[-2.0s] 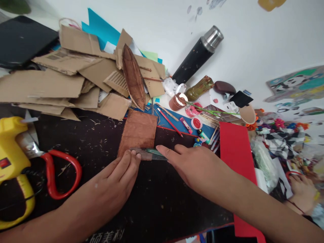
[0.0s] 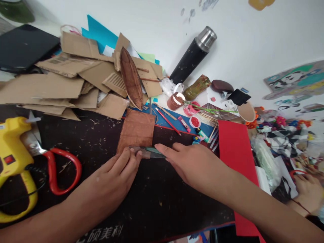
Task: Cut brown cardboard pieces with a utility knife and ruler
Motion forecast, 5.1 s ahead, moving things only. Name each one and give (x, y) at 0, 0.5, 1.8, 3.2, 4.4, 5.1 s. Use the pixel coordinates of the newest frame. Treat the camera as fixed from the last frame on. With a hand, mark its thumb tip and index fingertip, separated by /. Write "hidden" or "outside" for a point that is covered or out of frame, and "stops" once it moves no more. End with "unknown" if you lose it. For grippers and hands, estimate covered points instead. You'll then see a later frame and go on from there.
green utility knife: (154, 151) (156, 151) (153, 151) (145, 149) (161, 149) (160, 153)
right hand: (176, 158)/(156, 144) (177, 159)/(158, 145) (173, 157)/(155, 146) (165, 156)/(147, 143) (176, 157)/(162, 145) (173, 161)/(160, 148)

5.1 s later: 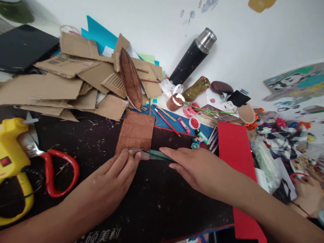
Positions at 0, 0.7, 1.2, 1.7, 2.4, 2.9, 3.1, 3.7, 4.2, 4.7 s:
green utility knife: (159, 155) (157, 152) (157, 152) (153, 151) (158, 153) (157, 152) (157, 152) (152, 151) (150, 151) (154, 145)
right hand: (173, 163)/(159, 150) (171, 160)/(157, 147) (177, 162)/(158, 147) (172, 158)/(154, 147) (174, 161)/(159, 148) (173, 160)/(159, 148) (176, 159)/(159, 147) (175, 158)/(154, 147) (172, 159)/(153, 148) (164, 154)/(152, 139)

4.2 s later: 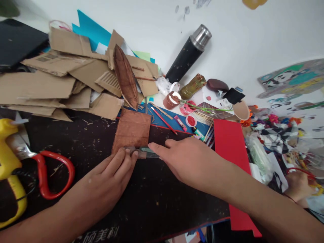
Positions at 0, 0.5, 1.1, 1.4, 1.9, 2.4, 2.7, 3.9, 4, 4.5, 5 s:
green utility knife: (148, 150) (152, 144) (144, 135) (143, 135) (143, 134) (144, 134) (144, 133) (164, 127) (164, 127) (162, 129) (157, 132)
metal ruler: (147, 155) (148, 153) (147, 158) (147, 158) (147, 157) (148, 171) (151, 171) stops
brown painted cardboard rectangle: (132, 134) (132, 134) (132, 134) (132, 134) (132, 134) (132, 134) (137, 148) (144, 153) (142, 153) (128, 148) (114, 153)
left hand: (119, 178)/(137, 158) (118, 177)/(136, 157) (122, 179)/(137, 163) (121, 175)/(137, 163) (123, 176)/(138, 166) (129, 190)/(140, 184) (121, 161)/(122, 158) (133, 165)/(152, 140) (136, 167)/(151, 140) (131, 167)/(139, 133) (109, 171)/(122, 139)
right hand: (170, 157)/(151, 146) (161, 153)/(149, 138) (146, 142)/(140, 129) (145, 142)/(140, 131) (146, 141)/(141, 131) (146, 141)/(142, 130) (147, 140)/(142, 131) (161, 135)/(157, 125) (161, 135)/(157, 126) (160, 137)/(153, 127) (156, 140)/(151, 128)

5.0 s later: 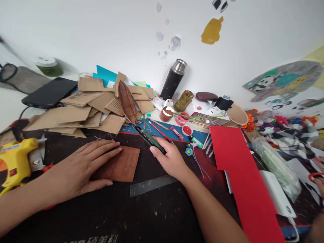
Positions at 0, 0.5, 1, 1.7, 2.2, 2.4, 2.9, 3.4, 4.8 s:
green utility knife: (152, 141) (154, 142) (156, 142) (160, 143) (158, 144) (158, 145) (151, 152) (152, 155) (155, 153)
metal ruler: (154, 184) (154, 184) (155, 183) (152, 166) (148, 165) (149, 163) stops
brown painted cardboard rectangle: (116, 162) (121, 155) stops
left hand: (112, 180)/(123, 148) (132, 182)/(137, 160) (134, 188)/(137, 187) (133, 158)/(131, 161) (126, 171)/(140, 163) (129, 166)/(137, 161) (125, 171)/(135, 164) (125, 176)/(137, 163) (128, 175)/(148, 158)
right hand: (151, 147)/(147, 138) (152, 148)/(148, 139) (154, 149)/(148, 141) (158, 148)/(153, 140) (156, 150)/(151, 141) (154, 153)/(152, 141) (148, 163)/(149, 147) (152, 163)/(151, 150) (153, 161)/(151, 150)

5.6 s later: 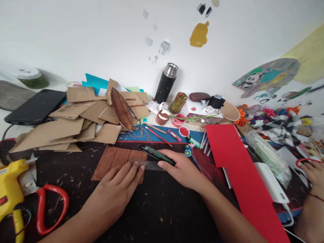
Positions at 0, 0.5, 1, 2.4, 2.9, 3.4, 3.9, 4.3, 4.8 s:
green utility knife: (160, 156) (164, 164) (160, 163) (162, 159) (161, 160) (159, 162) (159, 163) (158, 163) (166, 156)
right hand: (158, 162)/(152, 154) (164, 171)/(156, 161) (164, 170)/(154, 159) (164, 164)/(156, 155) (164, 165)/(156, 156) (164, 168)/(154, 159) (164, 169)/(155, 159) (164, 169)/(155, 160) (170, 160)/(164, 150)

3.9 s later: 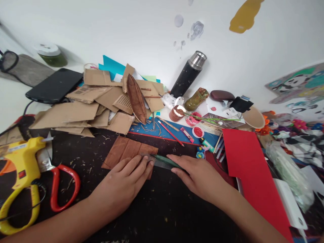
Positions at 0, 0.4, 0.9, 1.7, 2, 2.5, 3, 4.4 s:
green utility knife: (169, 161) (168, 161) (177, 155) (178, 149) (181, 149) stops
metal ruler: (165, 165) (164, 165) (167, 165) (168, 164) (162, 163) (156, 164) (156, 164) (159, 163)
right hand: (174, 169)/(165, 157) (174, 169)/(164, 157) (181, 160)/(175, 149) (183, 154)/(181, 144) (167, 162)/(164, 155) (153, 168)/(149, 158) (155, 165)/(148, 158) (163, 163)/(158, 155)

